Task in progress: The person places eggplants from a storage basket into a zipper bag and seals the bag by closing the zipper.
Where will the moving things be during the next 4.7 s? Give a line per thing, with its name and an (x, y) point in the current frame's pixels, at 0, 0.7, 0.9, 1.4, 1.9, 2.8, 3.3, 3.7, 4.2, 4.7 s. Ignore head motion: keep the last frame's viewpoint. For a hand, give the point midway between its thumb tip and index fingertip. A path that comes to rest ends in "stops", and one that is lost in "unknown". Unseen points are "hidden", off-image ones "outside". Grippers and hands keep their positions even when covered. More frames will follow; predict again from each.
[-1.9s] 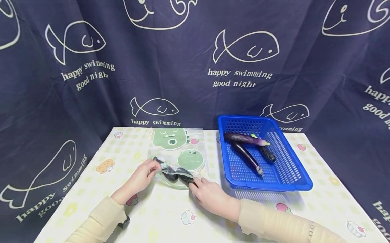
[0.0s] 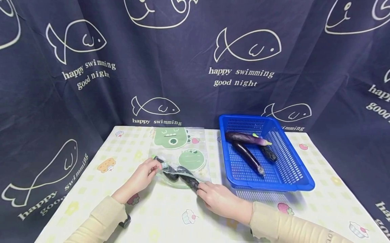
dark eggplant with bright green stem: (190, 180) (186, 176) (184, 174) (181, 171) (178, 168) (179, 170) (178, 168) (174, 166) (171, 164) (171, 163)
right hand: (205, 198) (201, 195) (200, 193) (196, 189) (192, 184) (199, 190) (199, 188) (194, 185) (189, 182) (190, 181)

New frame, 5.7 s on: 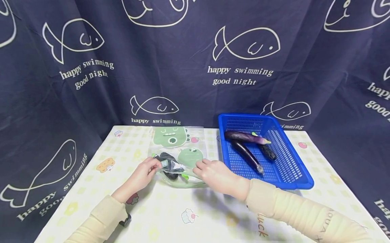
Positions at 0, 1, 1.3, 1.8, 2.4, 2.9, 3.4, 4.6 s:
right hand: (206, 173) (228, 146) (233, 143) (241, 141) (243, 145) (246, 148) stops

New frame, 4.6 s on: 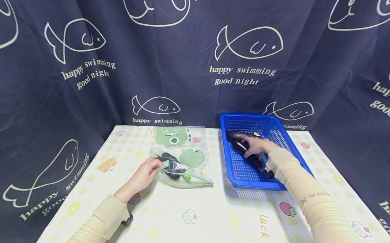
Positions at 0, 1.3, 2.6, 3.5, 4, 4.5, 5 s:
long glossy purple eggplant with pale stem: (250, 155) (246, 148) (240, 148) (229, 158) (221, 165) (216, 173) (210, 179)
right hand: (247, 150) (246, 144) (238, 142) (228, 151) (220, 159) (215, 166) (208, 172)

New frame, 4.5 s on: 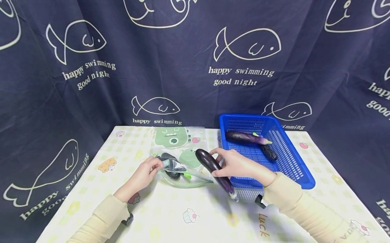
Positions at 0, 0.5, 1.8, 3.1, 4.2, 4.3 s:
long glossy purple eggplant with pale stem: (216, 171) (210, 177) (200, 197) (197, 193) (195, 187) (195, 187)
right hand: (214, 166) (207, 171) (196, 191) (195, 188) (196, 189) (197, 192)

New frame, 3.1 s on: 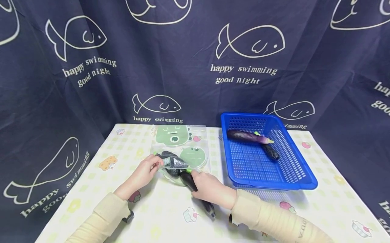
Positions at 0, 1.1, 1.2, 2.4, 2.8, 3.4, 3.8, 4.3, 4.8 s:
long glossy purple eggplant with pale stem: (198, 192) (195, 187) (195, 187) (195, 184) (193, 180) (190, 176) (187, 173) stops
right hand: (196, 187) (197, 189) (198, 191) (202, 194) (201, 192) (197, 185) (196, 184) (197, 185) (202, 191)

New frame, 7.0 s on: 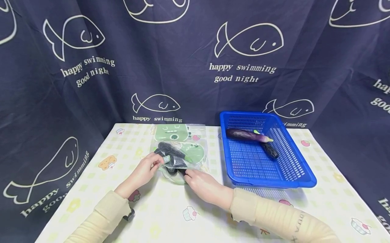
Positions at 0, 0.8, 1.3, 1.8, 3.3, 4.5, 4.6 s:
long glossy purple eggplant with pale stem: (179, 165) (174, 162) stops
right hand: (191, 179) (188, 180) (187, 180) (188, 180) (200, 173) (227, 138) (229, 136)

